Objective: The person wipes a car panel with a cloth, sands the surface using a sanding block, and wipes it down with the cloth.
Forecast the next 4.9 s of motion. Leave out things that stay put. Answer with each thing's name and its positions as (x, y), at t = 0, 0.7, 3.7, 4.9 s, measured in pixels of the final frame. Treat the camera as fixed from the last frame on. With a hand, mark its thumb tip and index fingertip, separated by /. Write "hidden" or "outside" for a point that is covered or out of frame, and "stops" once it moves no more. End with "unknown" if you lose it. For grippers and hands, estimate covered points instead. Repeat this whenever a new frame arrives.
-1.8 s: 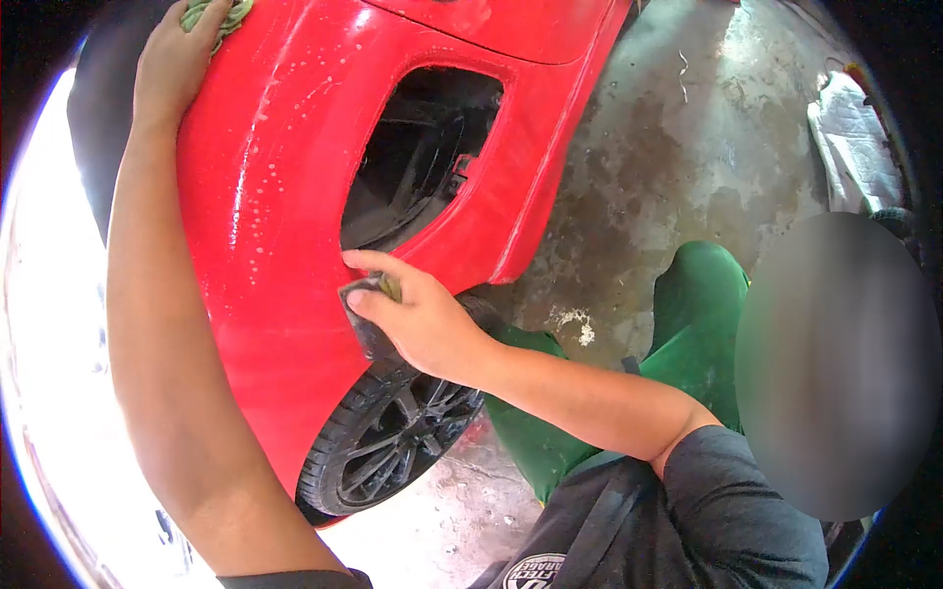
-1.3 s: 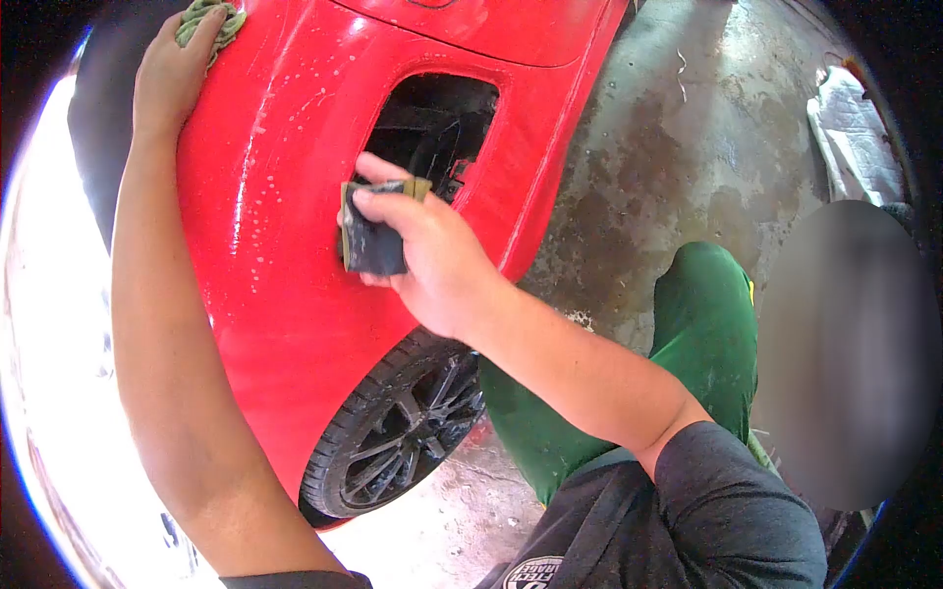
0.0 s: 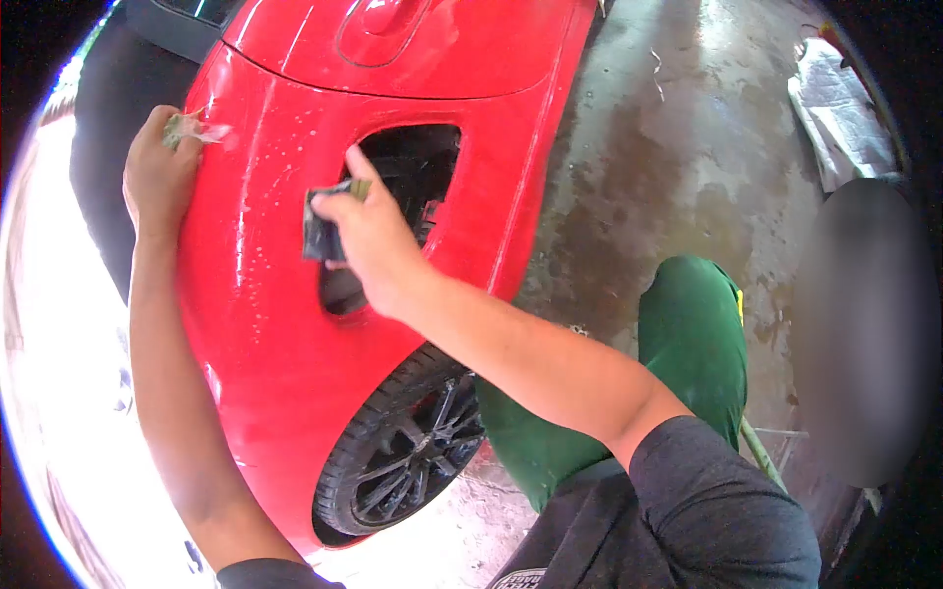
dark sanding block: (330, 222) (333, 203) hidden hidden
right hand: (318, 204)/(348, 156) (332, 176)/(339, 150) unknown

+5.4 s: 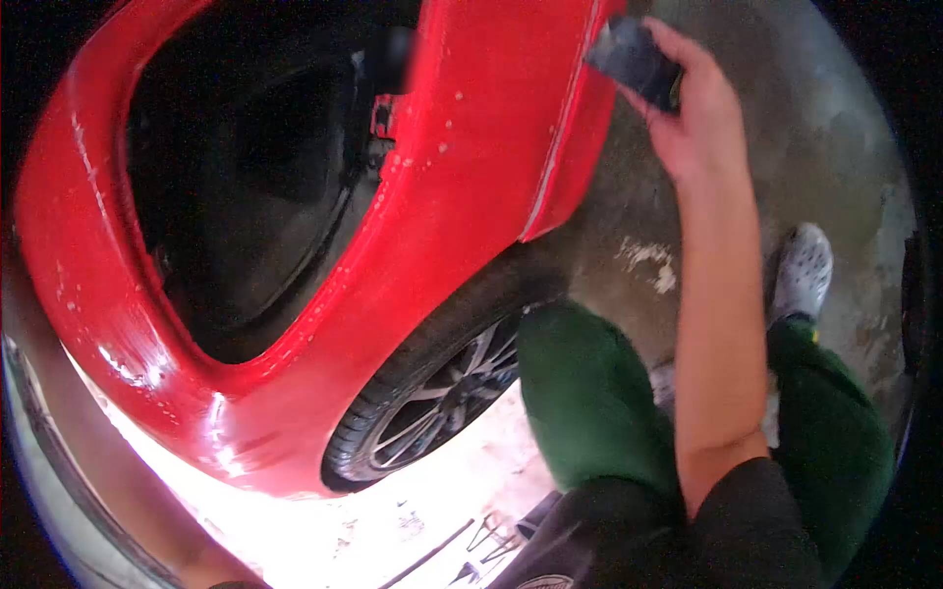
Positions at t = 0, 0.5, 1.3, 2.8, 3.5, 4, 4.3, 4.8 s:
dark sanding block: (637, 62) (709, 79) outside hidden hidden (452, 38) outside (412, 150)
right hand: (670, 36)/(654, 26) (730, 54)/(722, 50) (567, 9)/outside (355, 336)/(313, 318) (391, 282)/(354, 262) (466, 128)/(423, 101) outside (380, 197)/(438, 86)

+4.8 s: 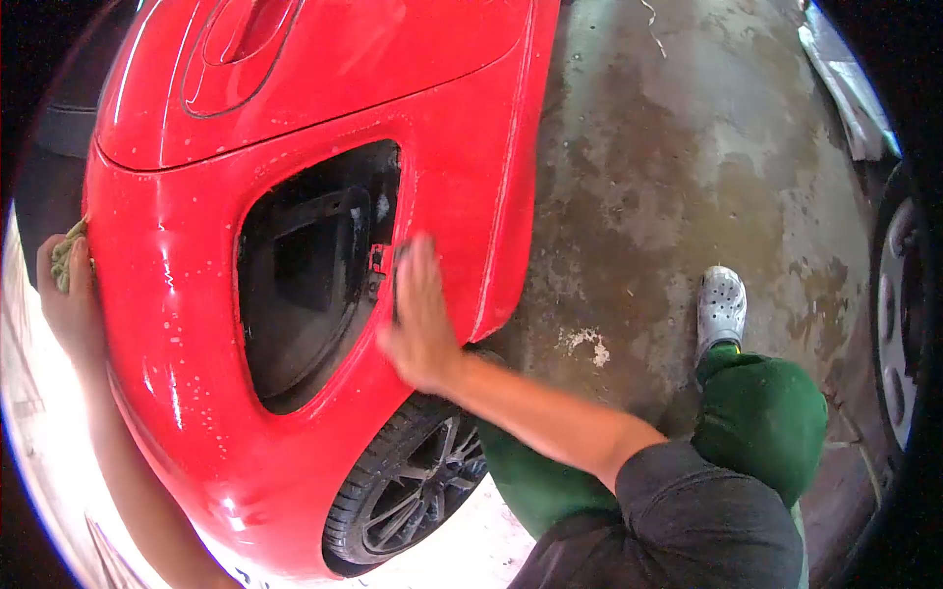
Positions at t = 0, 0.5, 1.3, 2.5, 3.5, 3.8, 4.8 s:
green cloth: (68, 258) (72, 250) hidden (76, 170) stops
dark sanding block: (399, 280) hidden hidden (445, 246) (420, 319) (495, 74) (477, 121)
left hand: (75, 242)/(69, 240) (85, 231)/(76, 225) (456, 91)/(453, 79) (82, 157)/(82, 139) stops
right hand: (380, 308)/(413, 241) (389, 246)/(437, 189) (418, 112)/(461, 84) (397, 284)/(446, 213) (376, 358)/(418, 281) (441, 83)/(483, 72) (497, 108)/(505, 85)

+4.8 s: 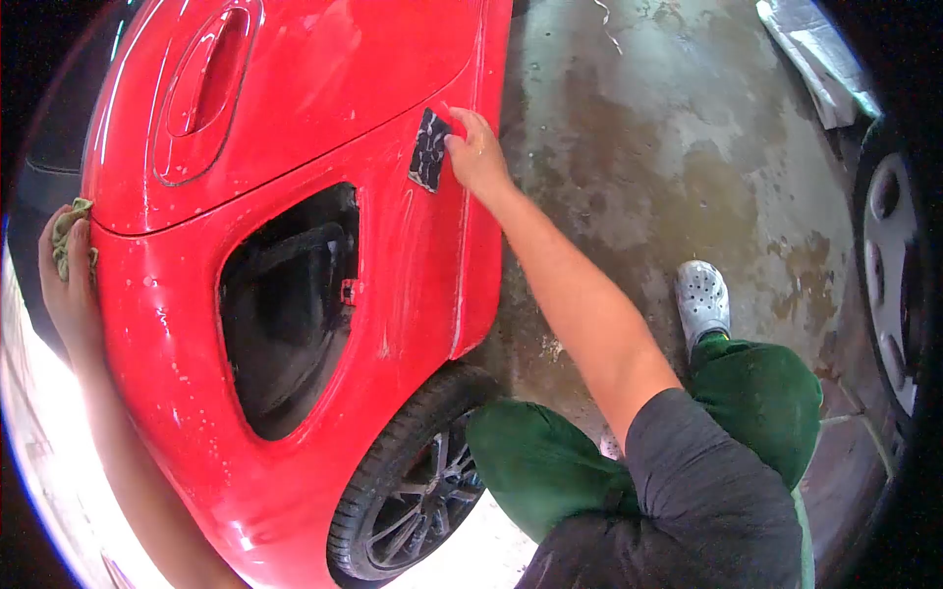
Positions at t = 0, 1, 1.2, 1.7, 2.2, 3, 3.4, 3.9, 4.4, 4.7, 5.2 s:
dark sanding block: (429, 150) (469, 142) (394, 155) hidden hidden hidden hidden hidden hidden (495, 50) (445, 131)
right hand: (447, 135)/(452, 111) (467, 155)/(472, 127) (379, 200)/(379, 149) (374, 206)/(360, 164) (290, 264)/(259, 222) (422, 137)/(417, 112) (415, 132)/(419, 108) (418, 116)/(423, 103) (462, 69)/(463, 61) (489, 41)/(492, 41) (435, 149)/(457, 121)

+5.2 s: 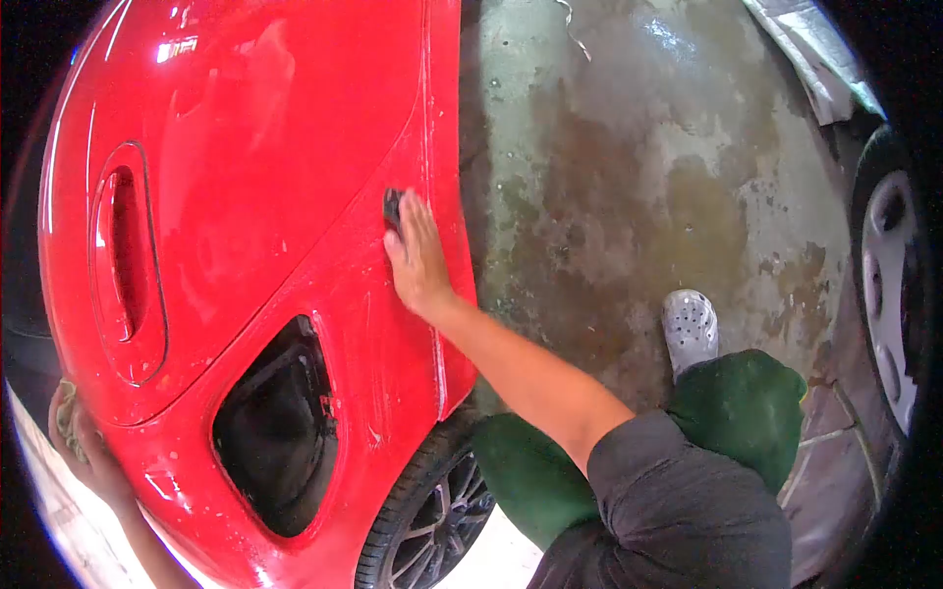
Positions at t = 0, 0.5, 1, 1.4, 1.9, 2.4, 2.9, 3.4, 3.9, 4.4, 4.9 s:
green cloth: (66, 418) (67, 417) (65, 420) (64, 419) (63, 424) (64, 414) (84, 428) stops
dark sanding block: (395, 209) (413, 111) (432, 88) (431, 84) (431, 49) (436, 193) (447, 397) (438, 312) hidden hidden hidden
left hand: (72, 413)/(59, 390) (71, 414)/(59, 391) (69, 414)/(57, 392) (69, 415)/(56, 394) (67, 417)/(54, 395) (75, 410)/(61, 389) (86, 423)/(77, 406) (88, 418)/(81, 406) (85, 410)/(75, 400) stops
right hand: (388, 233)/(407, 194) (409, 128)/(420, 110) (435, 82)/(432, 81) (430, 88)/(427, 83) (432, 47)/(427, 59) (435, 204)/(431, 194) (444, 409)/(447, 384) (435, 336)/(436, 299) (400, 347)/(424, 323) (407, 404)/(428, 377) (402, 322)/(421, 299)

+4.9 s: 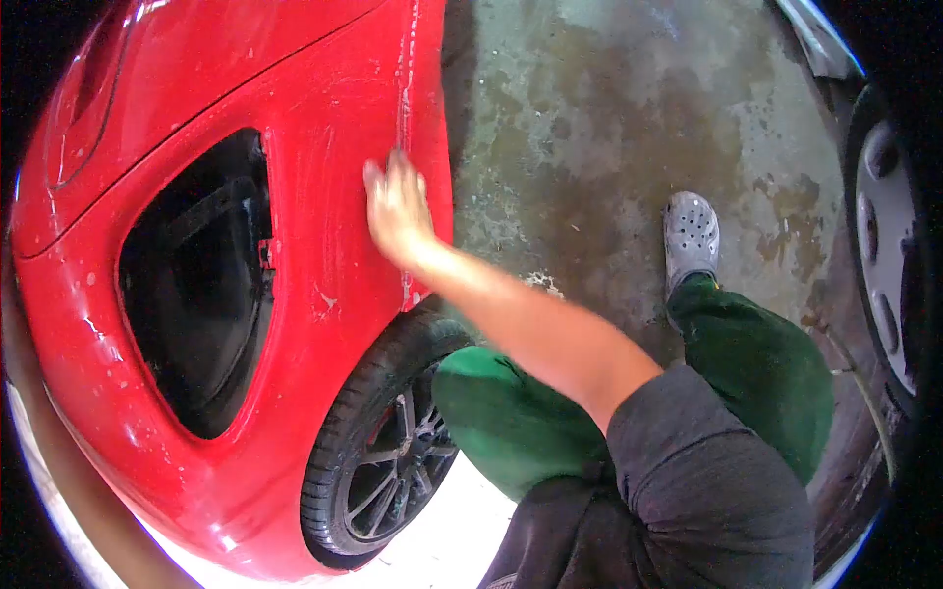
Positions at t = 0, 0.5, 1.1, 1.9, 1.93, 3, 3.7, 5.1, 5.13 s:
dark sanding block: hidden hidden (403, 297) hidden hidden hidden (407, 231) (558, 97) (557, 98)
right hand: (369, 174)/(392, 158) (395, 164)/(401, 163) (392, 307)/(401, 288) (380, 285)/(395, 270) (380, 275)/(395, 261) (388, 102)/(388, 99) (400, 207)/(391, 194) (592, 88)/(592, 79) (591, 90)/(589, 81)

